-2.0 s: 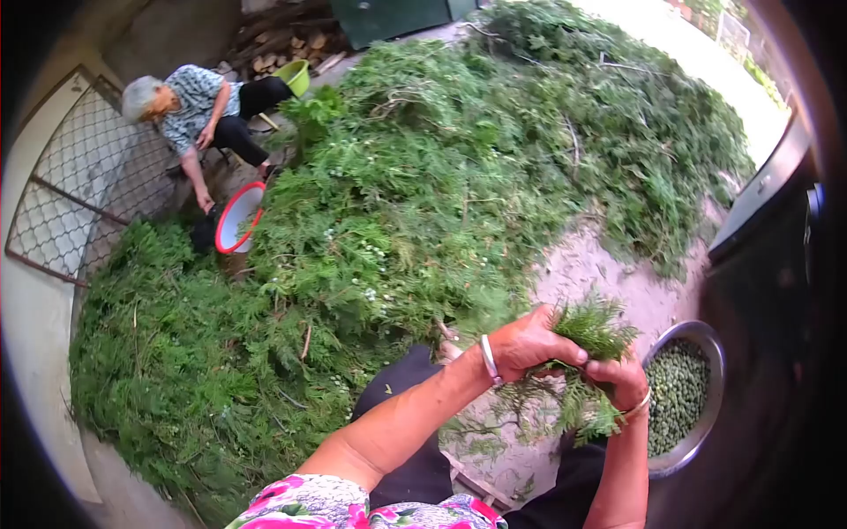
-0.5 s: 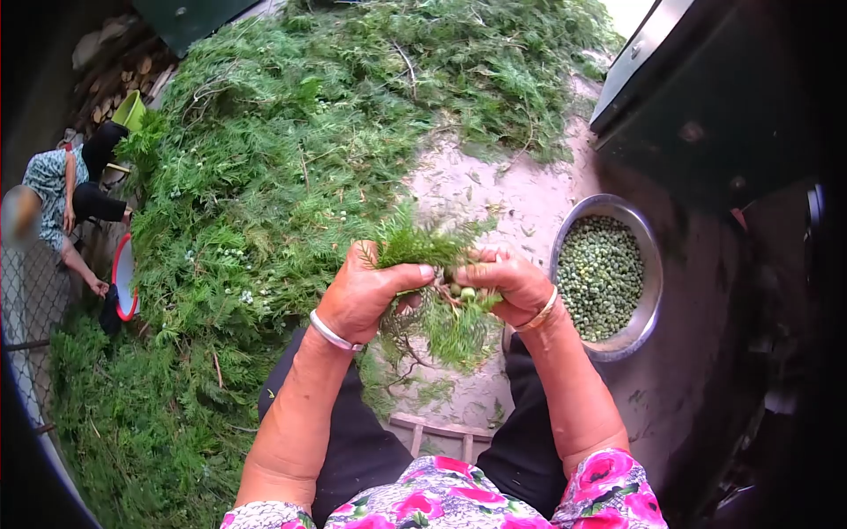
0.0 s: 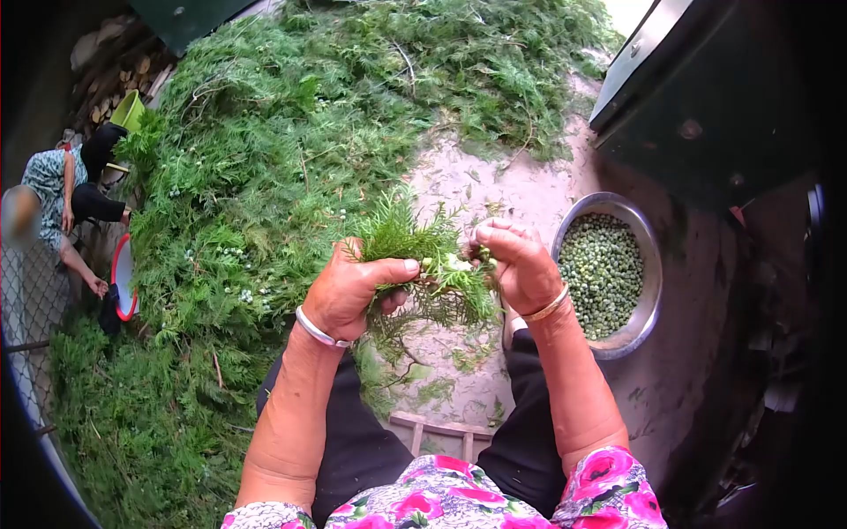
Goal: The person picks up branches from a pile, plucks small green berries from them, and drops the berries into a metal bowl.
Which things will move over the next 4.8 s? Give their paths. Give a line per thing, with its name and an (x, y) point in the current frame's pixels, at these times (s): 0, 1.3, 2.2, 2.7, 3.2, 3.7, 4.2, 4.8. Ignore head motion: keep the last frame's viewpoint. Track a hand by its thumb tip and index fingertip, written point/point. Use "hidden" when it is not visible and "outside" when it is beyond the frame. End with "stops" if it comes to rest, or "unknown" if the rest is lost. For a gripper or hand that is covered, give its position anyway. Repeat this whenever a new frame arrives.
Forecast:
leafy cypress branch: (421, 271) (434, 281) (440, 284) (428, 272) (430, 275) (441, 294) (401, 263) (437, 279)
handful of green berries: (484, 257) hidden hidden (505, 239) (560, 252) (601, 262) (633, 271) hidden
left hand: (414, 260)/(414, 250) (428, 282)/(435, 265) (439, 290)/(447, 274) (432, 265)/(436, 248) (419, 268)/(426, 255) (440, 280)/(450, 256) (400, 251)/(396, 240) (434, 269)/(438, 259)
right hand: (482, 239)/(470, 237) (483, 247)/(460, 239) (461, 265)/(445, 259) (498, 215)/(490, 215) (475, 269)/(450, 244) (465, 272)/(458, 260) (633, 261)/(639, 235) (489, 267)/(471, 262)

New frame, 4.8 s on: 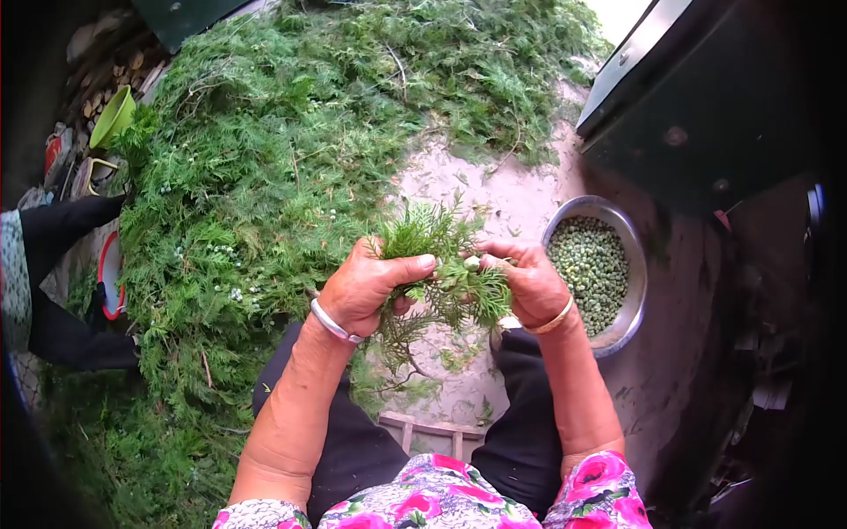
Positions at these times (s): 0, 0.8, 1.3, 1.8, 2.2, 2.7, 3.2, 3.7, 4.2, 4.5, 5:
leafy cypress branch: (434, 271) (435, 269) (430, 267) (433, 268) (412, 261) (390, 257) (409, 235) (539, 201) (561, 192) (601, 182) (568, 194)
left hand: (432, 261)/(435, 252) (440, 257)/(442, 250) (430, 253)/(431, 248) (429, 252)/(430, 247) (405, 239)/(403, 235) (352, 199)/(366, 210) (349, 189)/(376, 187) (445, 256)/(444, 235) (481, 322)/(483, 310) (400, 290)/(410, 268) (405, 253)/(395, 241)
right hand: (483, 260)/(466, 256) (461, 250)/(452, 250) (475, 250)/(462, 237) (467, 252)/(454, 247) (531, 218)/(525, 209) (619, 261)/(631, 246) (462, 295)/(472, 292) (525, 225)/(522, 242) (544, 224)/(542, 239) (565, 224)/(570, 236) (601, 216)/(592, 213)

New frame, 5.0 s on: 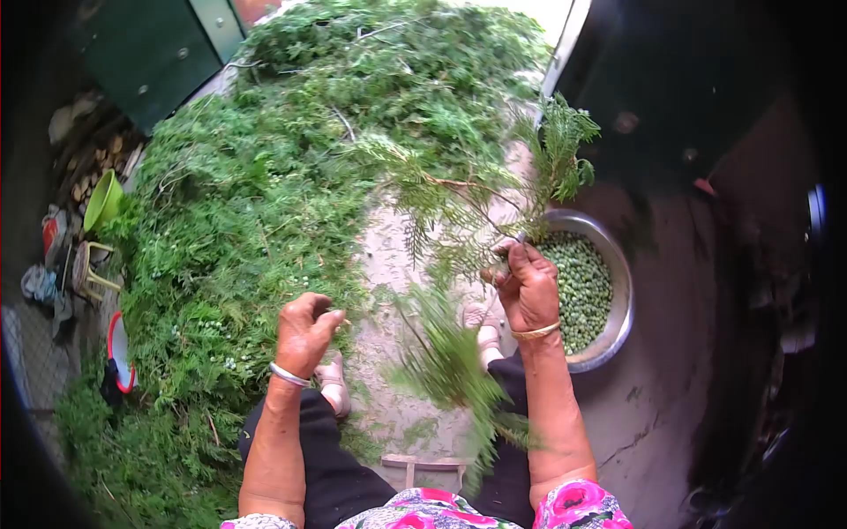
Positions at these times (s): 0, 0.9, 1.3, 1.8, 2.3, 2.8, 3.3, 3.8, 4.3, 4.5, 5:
leafy cypress branch: (476, 231) (387, 254) (423, 266) (382, 472) hidden hidden hidden hidden hidden hidden hidden
cypress branch with thick stem: (209, 415) (209, 415) (209, 415) (209, 415) (209, 415) (209, 415) (209, 415) (198, 405) (212, 413) (286, 433) (234, 405)
left hand: (338, 315)/(331, 306) (333, 288)/(338, 286) (416, 400)/(386, 392) (369, 447)/(359, 456) (372, 49)/(359, 37) (266, 450)/(262, 454) (303, 474)/(296, 473) (220, 425)/(213, 424) (245, 451)/(250, 459) (345, 496)/(346, 496) (227, 472)/(234, 481)
right hand: (517, 244)/(506, 244) (431, 289)/(427, 297) (433, 285)/(432, 301) (470, 275)/(478, 296) (487, 268)/(485, 277) (447, 276)/(451, 279) (428, 290)/(434, 295) (410, 296)/(417, 295) (403, 301)/(409, 299) (400, 306)/(405, 304) (384, 330)/(392, 319)

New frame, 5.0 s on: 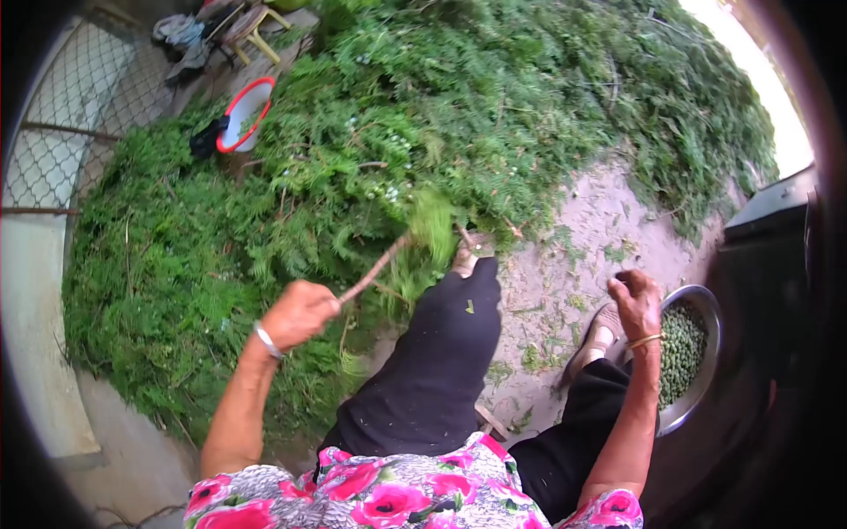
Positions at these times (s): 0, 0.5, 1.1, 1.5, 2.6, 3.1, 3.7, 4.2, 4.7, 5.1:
cypress branch with thick stem: (413, 241) (674, 210) (660, 237) (630, 235) (638, 297) (625, 293) (607, 301) (614, 308) (600, 297) (621, 302)
left hand: (338, 307)/(334, 321) (585, 348)/(586, 337) (668, 218)/(668, 203) (651, 221)/(652, 218) (667, 276)/(665, 271) (658, 285)/(654, 283) (644, 290)/(635, 290) (646, 262)/(646, 276) (625, 249)/(626, 256) (640, 273)/(636, 279)
right hand: (612, 283)/(617, 278) (657, 263)/(642, 238) (641, 286)/(669, 248) (692, 274)/(703, 265) (671, 281)/(671, 267) (693, 270)/(692, 262) (673, 280)/(664, 284) (642, 288)/(646, 276) (729, 295)/(725, 293) (668, 285)/(668, 277)

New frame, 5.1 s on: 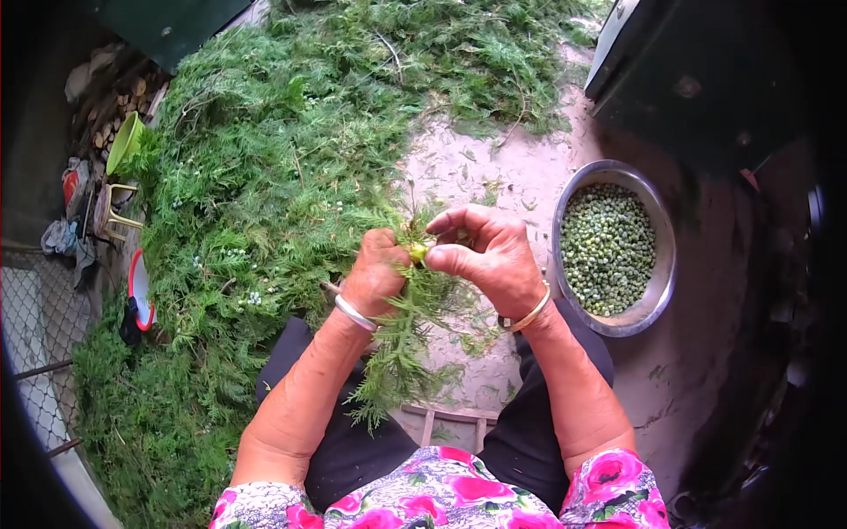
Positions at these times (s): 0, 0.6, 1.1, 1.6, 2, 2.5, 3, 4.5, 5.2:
cypress branch with thick stem: (408, 294) (394, 283) (402, 259) (389, 256) (387, 253) (393, 273) (420, 279) (378, 241) (455, 223)
handful of green berries: (562, 208) (588, 214) hidden hidden hidden hidden hidden hidden hidden
left hand: (425, 244)/(427, 252) (394, 222)/(399, 225) (366, 227)/(380, 232) (358, 222)/(371, 232) (321, 248)/(336, 260) (342, 256)/(355, 269) (378, 244)/(389, 250) (276, 189)/(282, 190) (238, 202)/(211, 181)
right hand: (431, 248)/(435, 236) (594, 212)/(586, 198) (503, 236)/(510, 218) (453, 251)/(467, 243) (521, 179)/(513, 178) (494, 200)/(490, 206) (563, 177)/(553, 183) (435, 259)/(438, 241) (483, 215)/(484, 199)

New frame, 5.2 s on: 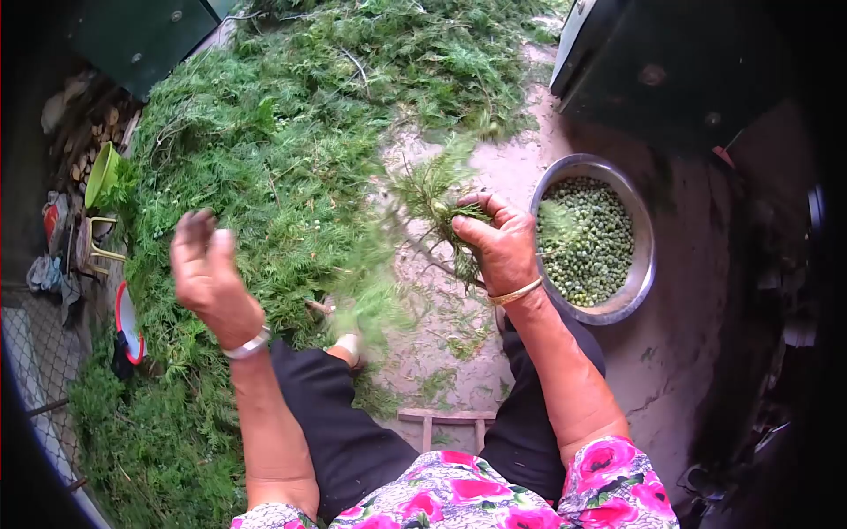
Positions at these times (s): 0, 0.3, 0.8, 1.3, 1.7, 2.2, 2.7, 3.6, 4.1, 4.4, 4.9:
cypress branch with thick stem: (430, 231) (411, 217) (403, 239) (421, 233) (422, 246) (439, 229) (417, 250) (420, 260) (394, 220) (407, 223) (386, 236)
handful of green berries: hidden hidden hidden hidden hidden hidden (579, 206) (574, 217) (572, 222) hidden hidden
left hand: (220, 229)/(193, 210) (432, 287)/(404, 228) (405, 246)/(411, 235) (420, 258)/(429, 244) (413, 260)/(418, 252) (395, 246)/(393, 232) (390, 228)/(395, 234) (419, 255)/(422, 250) (354, 205)/(369, 222) (308, 208)/(322, 241) (327, 259)/(352, 262)
right hand: (456, 222)/(456, 206) (428, 238)/(436, 216) (450, 226)/(443, 211) (429, 257)/(423, 234) (428, 258)/(432, 252) (453, 255)/(455, 256) (587, 200)/(575, 193) (434, 281)/(440, 273) (564, 228)/(561, 215) (577, 229)/(579, 217) (475, 237)/(485, 240)

